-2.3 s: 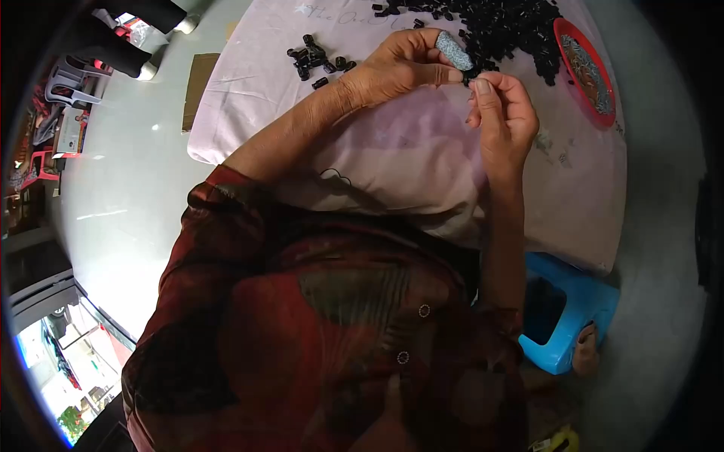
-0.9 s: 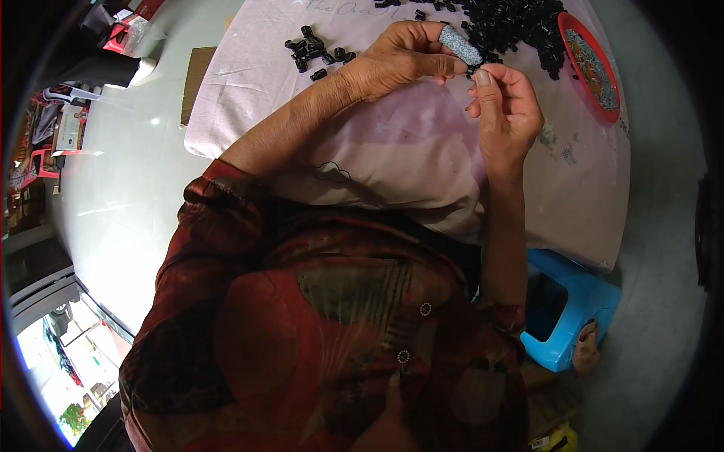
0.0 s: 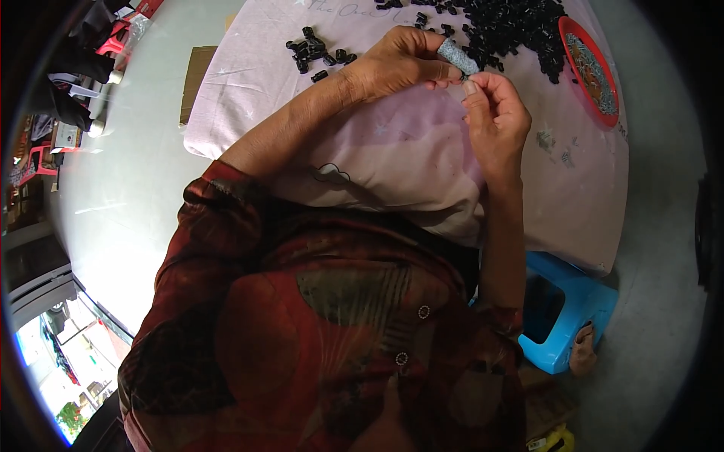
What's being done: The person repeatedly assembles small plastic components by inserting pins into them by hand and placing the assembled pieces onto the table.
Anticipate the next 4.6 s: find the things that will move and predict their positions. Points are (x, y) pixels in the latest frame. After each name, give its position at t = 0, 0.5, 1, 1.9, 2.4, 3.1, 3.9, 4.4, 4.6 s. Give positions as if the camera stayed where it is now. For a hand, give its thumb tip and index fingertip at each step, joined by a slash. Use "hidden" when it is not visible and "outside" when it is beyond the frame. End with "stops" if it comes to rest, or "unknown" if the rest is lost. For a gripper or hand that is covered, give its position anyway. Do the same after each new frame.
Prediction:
small black plastic component: (465, 77) (464, 77) (472, 73) (490, 87) hidden hidden (504, 75) (479, 74) (481, 73)
left hand: (455, 72)/(463, 69) (453, 77)/(456, 67) (462, 76)/(467, 66) (464, 69)/(445, 66) (475, 79)/(483, 60) (468, 25)/(471, 18) (478, 46)/(474, 53) (466, 57)/(471, 61) (465, 54)/(469, 61)
right hand: (470, 83)/(473, 79) (472, 86)/(474, 84) (472, 84)/(478, 81) (493, 92)/(489, 81) (525, 84)/(513, 78) (522, 87)/(518, 79) (507, 80)/(508, 74) (483, 80)/(487, 73) (485, 82)/(490, 75)

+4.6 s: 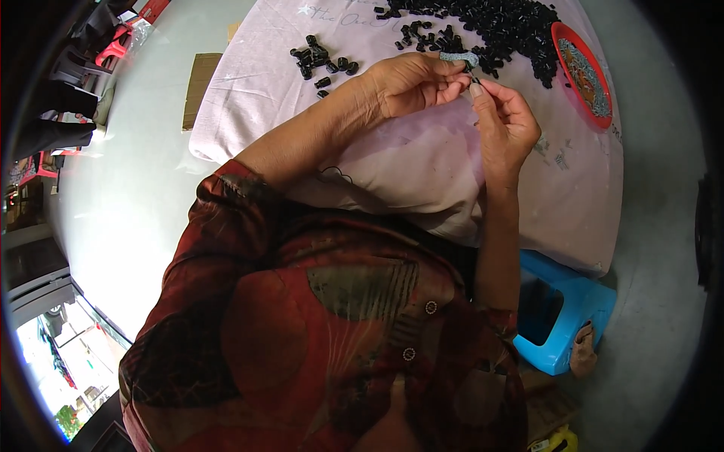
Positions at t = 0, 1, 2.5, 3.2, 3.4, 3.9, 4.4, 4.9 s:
small black plastic shell: (467, 67) (469, 81) (436, 113) (431, 118) (431, 115) hidden hidden hidden
left hand: (458, 61)/(463, 67) (462, 82)/(474, 75) (447, 108)/(427, 115) (438, 111)/(418, 122) (433, 105)/(418, 115) (352, 46)/(351, 40) (431, 68)/(431, 60) (450, 70)/(449, 73)
right hand: (478, 87)/(482, 80) (482, 91)/(483, 82) (429, 112)/(445, 106) (425, 116)/(437, 121) (425, 113)/(437, 111) (533, 126)/(541, 124) (547, 124)/(548, 117) (553, 127)/(556, 123)

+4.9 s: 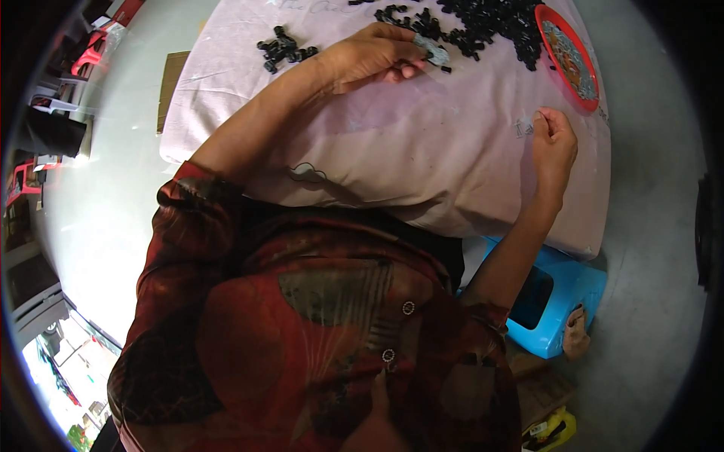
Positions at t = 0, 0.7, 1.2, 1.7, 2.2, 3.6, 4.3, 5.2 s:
small black plastic component: (429, 55) (440, 58) (446, 67) (439, 73) (478, 80) (483, 85) (478, 93) (487, 81)
left hand: (427, 55)/(426, 58) (429, 54)/(435, 58) (435, 61)/(446, 61) (438, 71)/(437, 73) (415, 60)/(414, 49) (448, 48)/(447, 37) (428, 45)/(430, 42) (453, 68)/(463, 61)
right hand: (539, 111)/(541, 106) (478, 75)/(478, 66) (459, 70)/(459, 62) (449, 75)/(450, 67) (486, 83)/(477, 75) (482, 87)/(484, 80) (476, 97)/(479, 89) (490, 88)/(491, 81)

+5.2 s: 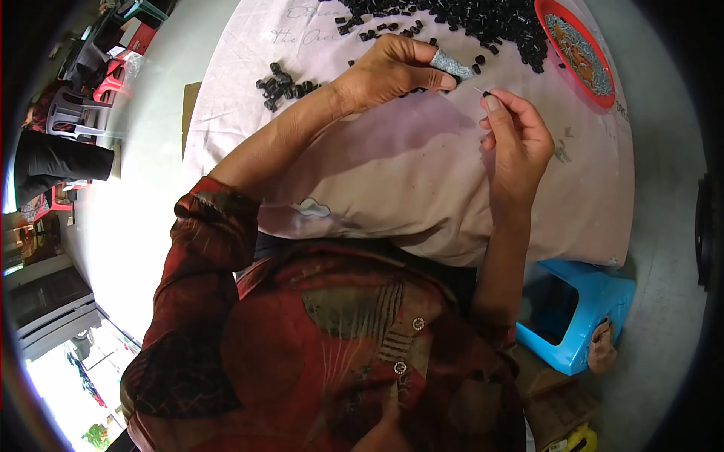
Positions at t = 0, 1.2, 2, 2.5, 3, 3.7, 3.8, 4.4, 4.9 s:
small black plastic component: (486, 95) (457, 97) (451, 94) (457, 89) (436, 109) (402, 135) (403, 135) hidden hidden
small black plastic shell: (456, 80) (443, 73) (452, 84) (456, 87) (436, 106) (401, 132) (401, 133) hidden hidden
left hand: (449, 85)/(459, 76) (433, 69)/(439, 76) (447, 82)/(443, 87) (450, 82)/(441, 92) (433, 106)/(423, 115) (400, 131)/(381, 138) (400, 131)/(383, 138) (307, 80)/(305, 80) (414, 93)/(412, 79)
right hand: (490, 102)/(491, 94) (461, 102)/(464, 92) (456, 101)/(461, 92) (458, 98)/(461, 88) (427, 113)/(434, 87) (394, 136)/(413, 134) (394, 136)/(414, 136) (533, 119)/(545, 114) (539, 102)/(540, 94)

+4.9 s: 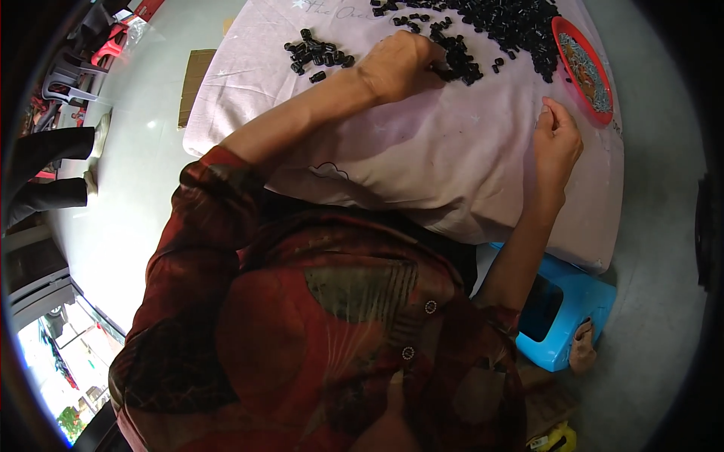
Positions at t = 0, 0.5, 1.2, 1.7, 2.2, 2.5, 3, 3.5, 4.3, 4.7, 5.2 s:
small black plastic component: hidden (454, 66) (472, 72) (468, 69) (473, 70) (472, 70) (515, 93) (518, 99) (514, 91) (500, 88) (486, 86)
left hand: (437, 78)/(437, 66) (445, 60)/(453, 58) (456, 66)/(462, 64) (461, 57)/(467, 61) (464, 62)/(470, 65) (461, 67)/(460, 66) (492, 61)/(489, 61) (493, 60)/(496, 55) (492, 62)/(494, 70) (482, 69)/(488, 78) (477, 75)/(479, 77)
right hand: (548, 107)/(549, 100) (489, 90)/(486, 78) (475, 84)/(482, 72) (470, 80)/(480, 71) (480, 82)/(488, 75) (475, 79)/(481, 75) (511, 101)/(513, 86) (514, 99)/(519, 95) (513, 96)/(519, 92) (500, 95)/(505, 89) (488, 94)/(492, 89)

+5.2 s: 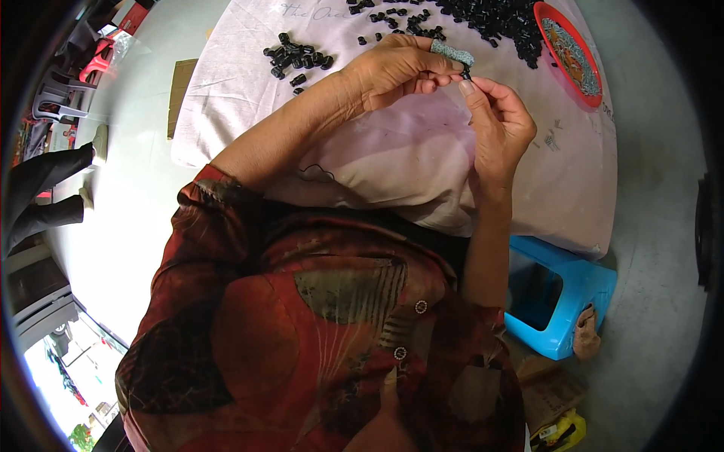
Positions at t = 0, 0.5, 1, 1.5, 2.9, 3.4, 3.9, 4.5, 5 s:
small black plastic component: (466, 76) (459, 78) (428, 92) (412, 108) (345, 50) (345, 50) (345, 50) hidden hidden
small black plastic shell: (466, 69) (459, 74) (431, 90) hidden hidden hidden hidden hidden hidden
left hand: (456, 65)/(459, 67) (452, 75)/(453, 72) (432, 83)/(419, 92) (412, 100)/(398, 114) (455, 70)/(418, 17) (430, 45)/(388, 1) (475, 84)/(455, 29) (382, 55)/(368, 19) (363, 37)/(363, 34)
right hand: (469, 84)/(473, 78) (458, 88)/(462, 82) (424, 98)/(434, 78) (402, 111)/(422, 106) (460, 84)/(465, 70) (455, 85)/(459, 65) (487, 85)/(484, 73) (486, 91)/(479, 85) (558, 142)/(555, 137)

